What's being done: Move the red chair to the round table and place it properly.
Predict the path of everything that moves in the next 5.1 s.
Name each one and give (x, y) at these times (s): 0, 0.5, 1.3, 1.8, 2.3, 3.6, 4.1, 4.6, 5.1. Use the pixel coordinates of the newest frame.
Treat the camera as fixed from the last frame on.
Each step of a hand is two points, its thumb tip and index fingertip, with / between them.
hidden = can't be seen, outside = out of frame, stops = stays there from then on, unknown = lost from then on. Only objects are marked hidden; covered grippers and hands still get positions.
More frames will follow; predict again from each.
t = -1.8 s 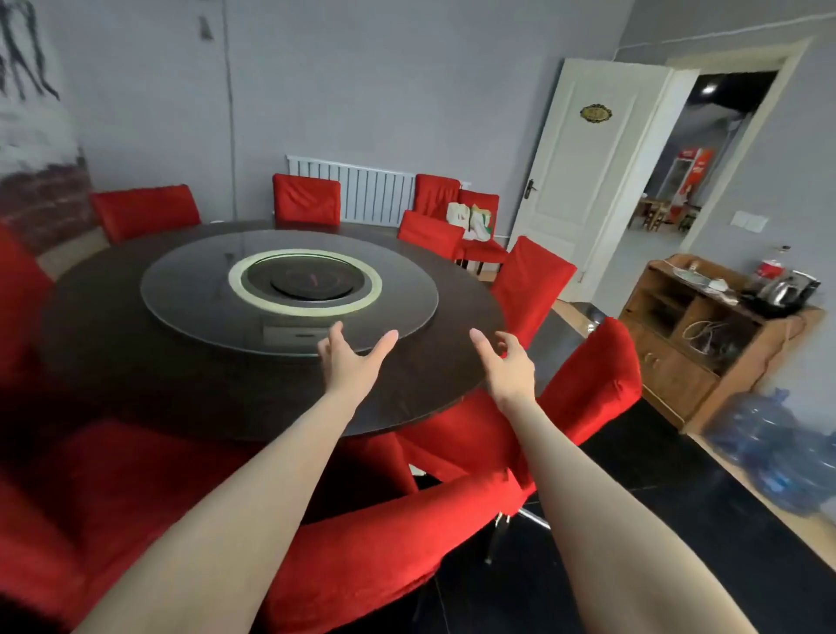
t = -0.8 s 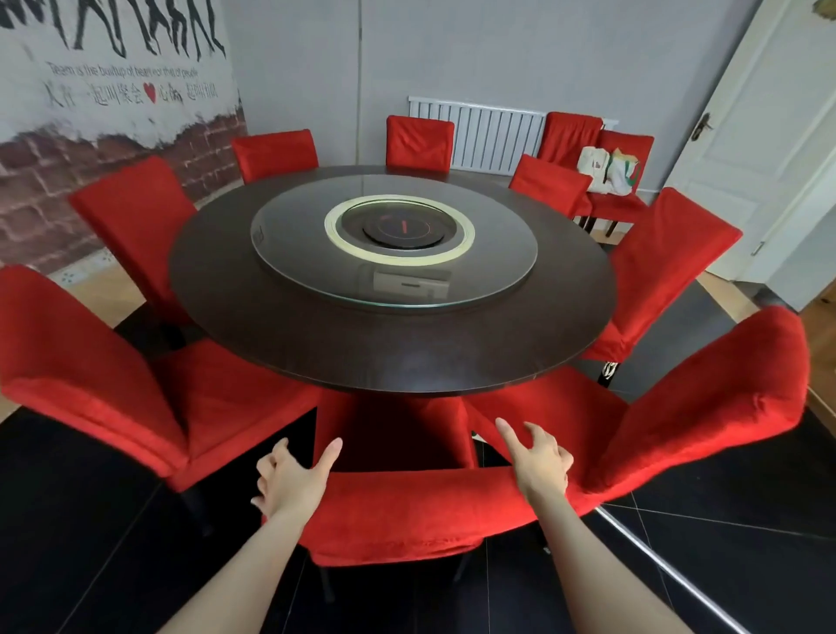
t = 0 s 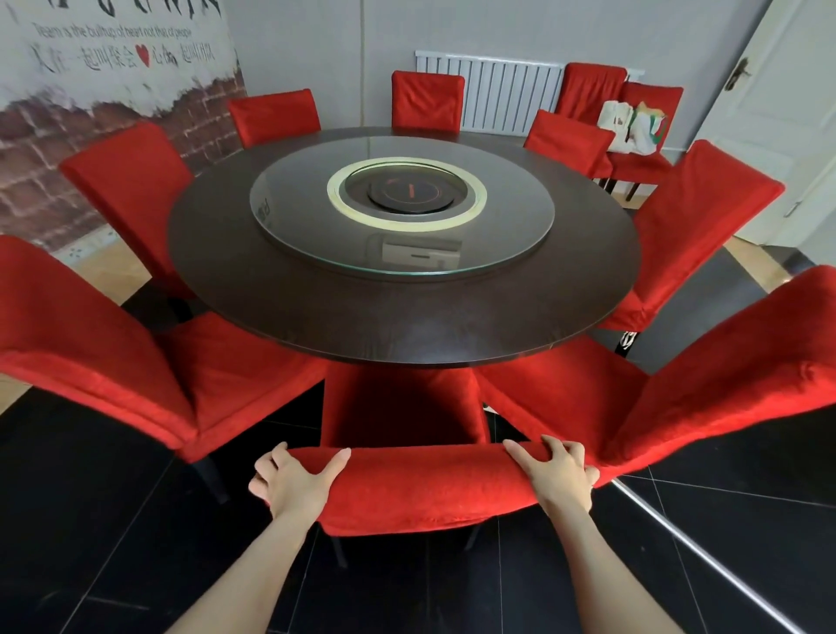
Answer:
red covered chair: (408, 481) (400, 484) (398, 492) (392, 488) (383, 486) stops
left hand: (346, 448)/(277, 443) (335, 450)/(268, 445) (324, 464)/(254, 453) (313, 454)/(250, 440) (303, 449)/(236, 431) (298, 449)/(229, 428) stops
right hand: (504, 436)/(542, 433) (498, 441)/(535, 440) (492, 463)/(531, 462) (482, 463)/(521, 464) (467, 461)/(513, 460) (453, 460)/(506, 458) stops

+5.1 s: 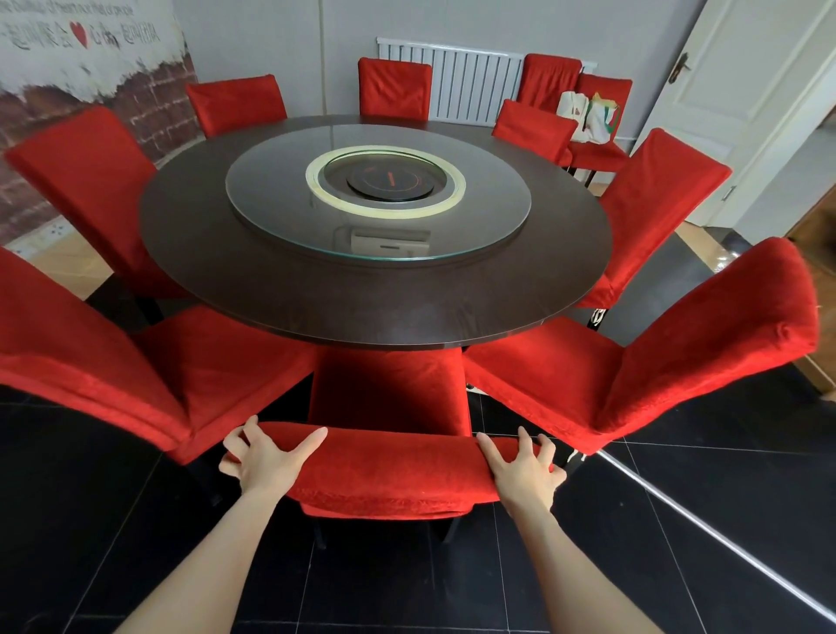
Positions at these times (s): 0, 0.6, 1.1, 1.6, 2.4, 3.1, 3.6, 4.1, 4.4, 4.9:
red covered chair: (391, 465) (592, 416) stops
red covered chair: (640, 369) (640, 369) (640, 369) (640, 369) (640, 369) (635, 351) (632, 356) (629, 352) (622, 350) (622, 349)
left hand: (324, 429)/(250, 417) (429, 406)/(362, 386) (715, 378)/(622, 354) outside/(758, 268) (786, 273)/(732, 284) (786, 305)/(748, 331) (780, 308)/(765, 328) (774, 303)/(751, 325) (764, 303)/(746, 324) (764, 301)/(757, 326)
right hand: (480, 429)/(521, 423) (585, 422)/(612, 412) outside outside outside/(818, 228) (795, 242)/(773, 234) (777, 250)/(760, 244) (779, 252)/(762, 244) (768, 254)/(753, 245) (762, 248)/(746, 240)

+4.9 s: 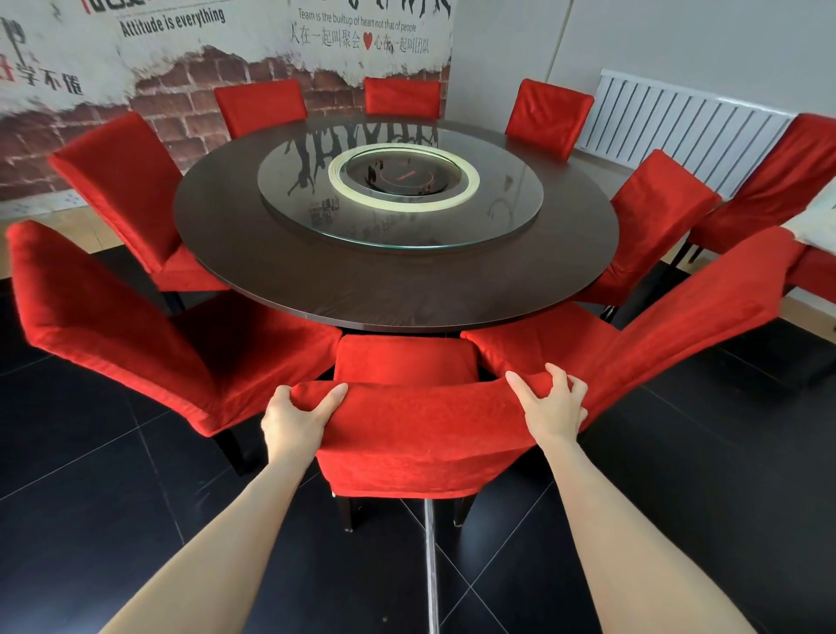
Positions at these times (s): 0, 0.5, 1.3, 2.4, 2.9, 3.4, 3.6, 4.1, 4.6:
red covered chair: (415, 424) (410, 420) (410, 423) (570, 393) stops
red covered chair: (640, 329) (640, 329) (640, 329) (640, 329) (640, 329) (640, 329) (640, 329) (653, 327) (659, 322)
left hand: (343, 381)/(308, 397) (332, 373)/(299, 386) (334, 377)/(302, 391) (546, 327)/(489, 309) (711, 252)/(654, 244) (742, 256)/(690, 257) (751, 263)/(700, 271) (748, 278)/(705, 290) (748, 283)/(732, 299)
right hand: (512, 370)/(546, 363) (501, 369)/(534, 364) (502, 370)/(535, 364) (699, 338)/(714, 337) outside (816, 225)/(818, 228) (807, 225)/(804, 225) (781, 229)/(778, 222) (768, 233)/(754, 227)

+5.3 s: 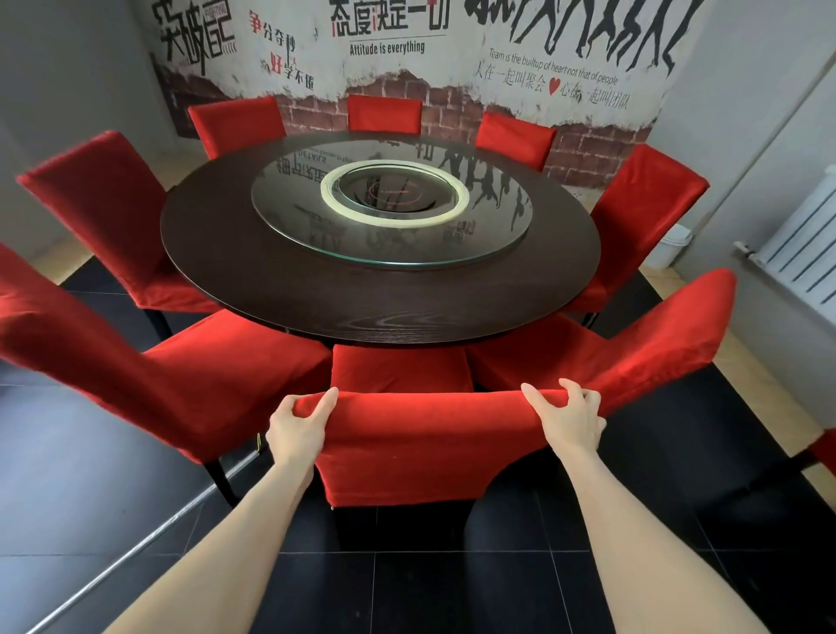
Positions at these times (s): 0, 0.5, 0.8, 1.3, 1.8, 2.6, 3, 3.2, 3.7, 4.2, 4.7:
red covered chair: (415, 431) (418, 433) (425, 433) (419, 434) (422, 433) (417, 430) (415, 429) (392, 429) stops
left hand: (333, 384)/(318, 396) (341, 387)/(325, 401) (349, 389)/(335, 404) (345, 389)/(329, 403) (353, 392)/(335, 405) (341, 387)/(325, 399) (342, 389)/(323, 393) (312, 370)/(290, 370) (94, 299)/(95, 291) outside outside/(0, 212)
right hand: (525, 381)/(560, 378) (532, 381)/(568, 375) (540, 380)/(573, 377) (537, 384)/(567, 382) (545, 383)/(579, 374) (537, 382)/(566, 380) (533, 382)/(564, 377) (500, 365)/(535, 358) (250, 305)/(302, 305) (117, 259)/(171, 264) (53, 240)/(109, 252)

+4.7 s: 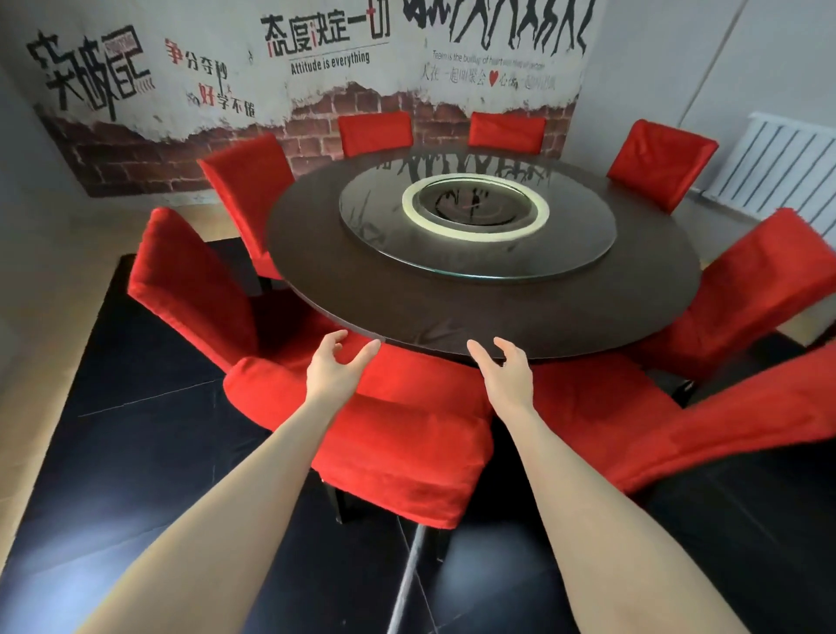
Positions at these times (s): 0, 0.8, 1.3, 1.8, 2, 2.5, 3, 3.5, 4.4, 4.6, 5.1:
red covered chair: (385, 438) (390, 436) (393, 436) (392, 434) (394, 433) (388, 434) (582, 445) stops
red covered chair: (660, 425) (660, 425) (660, 425) (660, 425) (660, 425) (660, 425) (660, 425) (660, 425) (660, 425) (660, 425) (686, 414)
left hand: (374, 338)/(346, 329) (289, 356)/(266, 347) (292, 362)/(269, 364) (295, 362)/(274, 363) (297, 363)/(276, 365) (295, 362)/(275, 360) (364, 350)/(335, 342) (622, 385)/(569, 371) (821, 352)/(760, 349) (796, 348)/(742, 354) (822, 388)/(768, 404)
right hand: (471, 339)/(493, 336) (429, 401)/(472, 404) (441, 398)/(479, 401) (443, 396)/(481, 399) (447, 395)/(483, 398) (446, 395)/(485, 399) (514, 383)/(548, 385) (790, 406)/(806, 404) outside outside outside

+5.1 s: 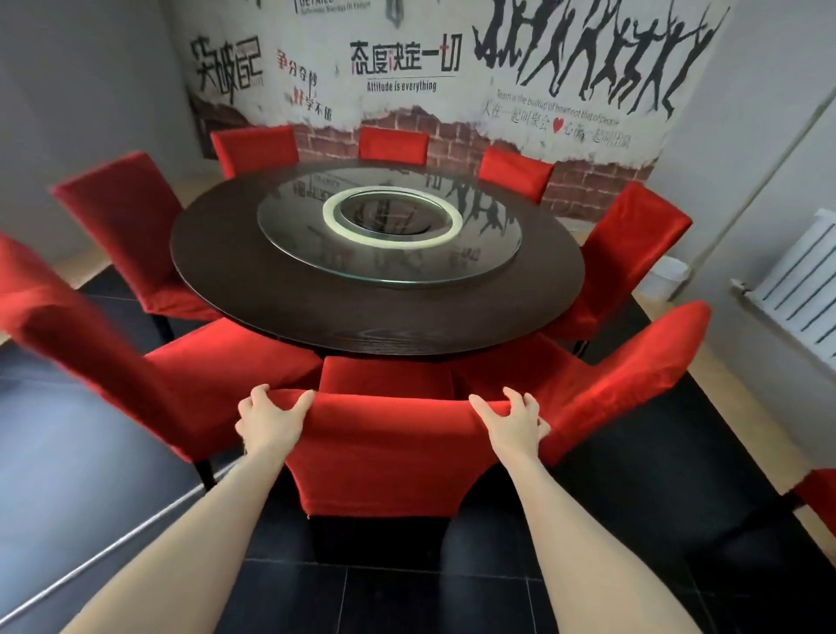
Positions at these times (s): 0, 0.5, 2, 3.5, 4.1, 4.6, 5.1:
red covered chair: (385, 438) (389, 437) (393, 440) (442, 420) stops
left hand: (311, 388)/(265, 385) (318, 389)/(271, 391) (325, 392)/(272, 396) (615, 261)/(577, 260) (667, 323)/(637, 334) (666, 347)/(640, 363) (651, 356)/(624, 368)
right hand: (475, 392)/(507, 385) (478, 394)/(504, 390) (483, 393)/(510, 391) (691, 254)/(688, 257) (714, 280)/(701, 277) (696, 300)/(684, 298) (685, 308)/(675, 303)

